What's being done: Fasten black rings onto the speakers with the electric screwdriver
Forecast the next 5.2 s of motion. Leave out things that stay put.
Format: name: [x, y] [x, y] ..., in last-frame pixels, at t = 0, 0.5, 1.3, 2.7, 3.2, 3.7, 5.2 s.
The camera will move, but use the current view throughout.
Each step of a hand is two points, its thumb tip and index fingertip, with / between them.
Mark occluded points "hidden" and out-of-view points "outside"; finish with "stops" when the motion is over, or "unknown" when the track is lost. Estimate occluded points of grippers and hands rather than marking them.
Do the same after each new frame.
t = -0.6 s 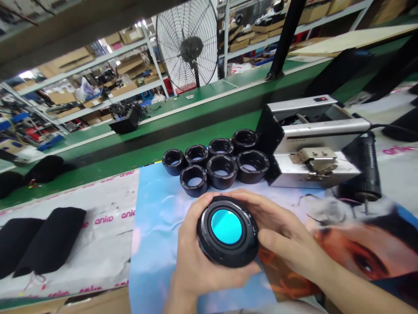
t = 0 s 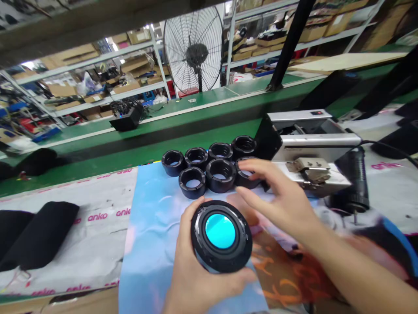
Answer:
black speaker with blue disc: [221, 235] [220, 236] [220, 241] [218, 240] [239, 234] [262, 228] [315, 208]
single black ring: [250, 169] [234, 164] [229, 226] [226, 231] [222, 227] [217, 223] [276, 207]
black electric screwdriver: [353, 178] [353, 178] [353, 178] [353, 178] [353, 178] outside hidden
left hand: [255, 270]/[204, 202] [255, 266]/[207, 204] [259, 280]/[205, 203] [263, 302]/[195, 198] unknown
right hand: [239, 189]/[237, 171] [223, 180]/[221, 145] [240, 269]/[223, 193] [227, 259]/[220, 210] [397, 154]/[389, 155] outside/[408, 147] unknown

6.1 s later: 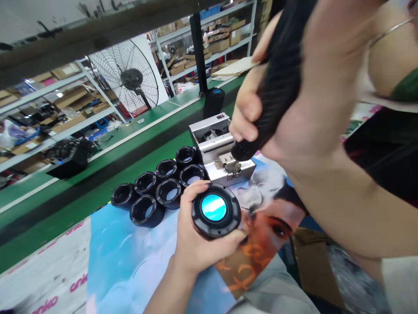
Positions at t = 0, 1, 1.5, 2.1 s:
black speaker with blue disc: [216, 211] [215, 208] [210, 222] [214, 212]
single black ring: [216, 209] [215, 207] [210, 222] [214, 209]

